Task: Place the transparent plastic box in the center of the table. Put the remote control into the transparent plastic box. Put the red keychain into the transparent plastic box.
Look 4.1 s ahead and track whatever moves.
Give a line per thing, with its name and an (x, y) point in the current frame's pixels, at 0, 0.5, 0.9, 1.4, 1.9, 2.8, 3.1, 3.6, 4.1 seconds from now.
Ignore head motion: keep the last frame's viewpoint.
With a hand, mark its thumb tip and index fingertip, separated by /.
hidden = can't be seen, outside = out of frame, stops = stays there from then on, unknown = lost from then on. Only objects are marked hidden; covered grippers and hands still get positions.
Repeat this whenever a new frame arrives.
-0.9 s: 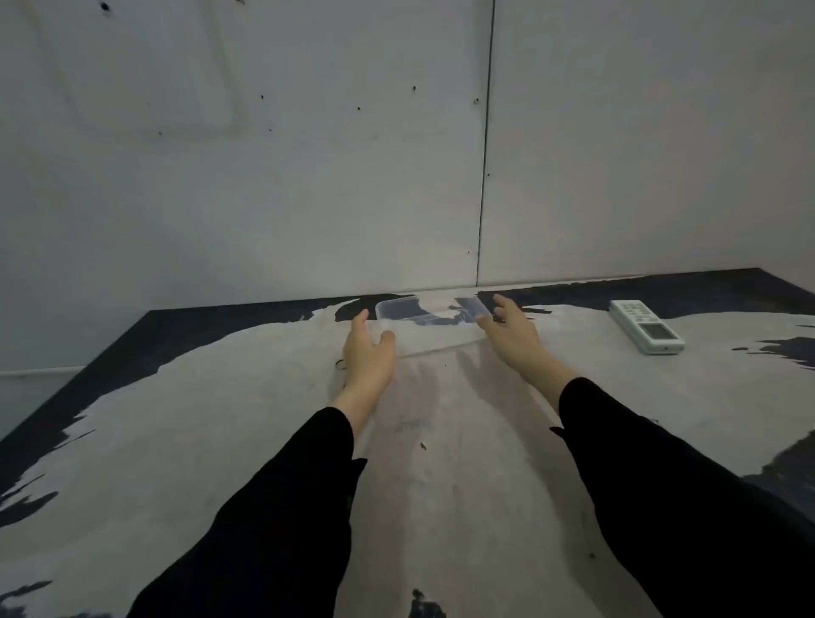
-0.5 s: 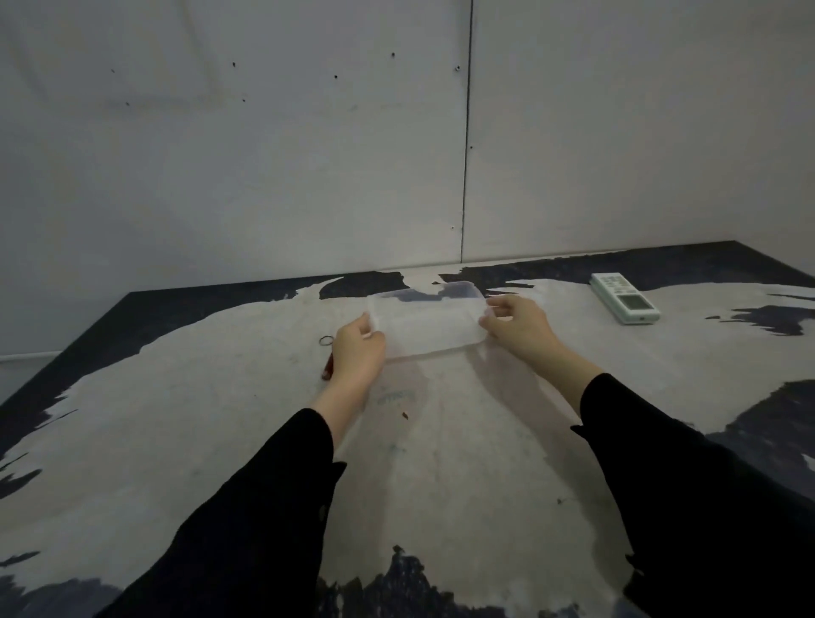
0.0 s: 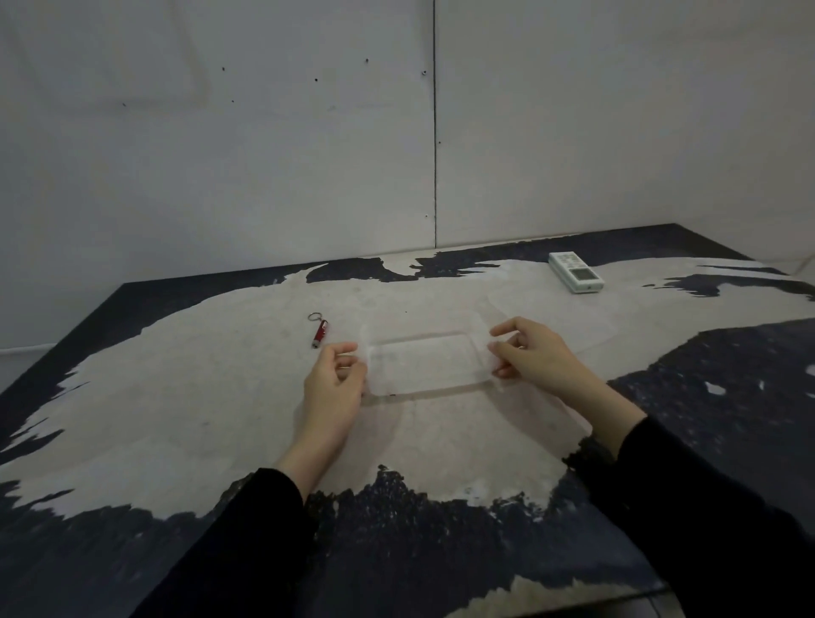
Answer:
white remote control: (576, 271) (573, 271) (544, 251) (424, 339) stops
red keychain: (320, 333) (320, 333) (320, 333) (320, 333) (321, 324) (446, 304) (432, 342) (424, 371) (415, 366)
left hand: (363, 359)/(364, 346) (366, 358)/(368, 346) (367, 359)/(368, 344) (367, 357)/(368, 338) (326, 336)/(328, 336) (439, 309)/(440, 308) (420, 346)/(421, 341) (407, 367)/(413, 368) (384, 336)/(382, 314)
right hand: (491, 343)/(490, 337) (567, 289)/(594, 277) (555, 258)/(563, 256) (452, 344)/(440, 329) (505, 303)/(493, 298) (465, 331)/(455, 293) (463, 344)/(461, 341) (457, 364)/(455, 363) (518, 329)/(544, 305)

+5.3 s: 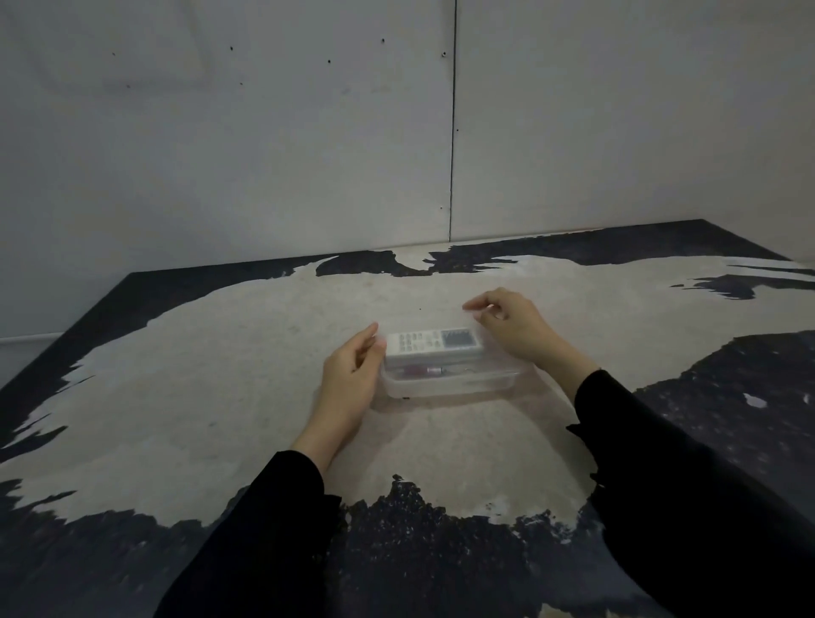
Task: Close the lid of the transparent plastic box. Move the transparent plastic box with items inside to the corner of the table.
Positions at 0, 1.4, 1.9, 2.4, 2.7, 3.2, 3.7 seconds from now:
transparent plastic box: (450, 364) (450, 364) (450, 364) (450, 364) (447, 361) (521, 318) (631, 249)
white remote control: (433, 345) (433, 345) (433, 345) (433, 345) (435, 345) (506, 309) (620, 241)
red keychain: (427, 371) (427, 371) (427, 371) (427, 371) (429, 371) (511, 343) (631, 263)
transparent plastic lid: (448, 343) (443, 347) (444, 347) (449, 338) (448, 342) (522, 303) (633, 238)
left hand: (381, 339)/(374, 321) (424, 341)/(420, 314) (416, 330)/(423, 313) (401, 333)/(382, 306) (389, 332)/(373, 315) (465, 318)/(451, 300) (596, 250)/(591, 243)
right hand: (479, 310)/(466, 307) (449, 339)/(452, 309) (436, 351)/(434, 312) (454, 323)/(490, 291) (495, 334)/(501, 310) (583, 304)/(584, 301) (691, 245)/(682, 245)

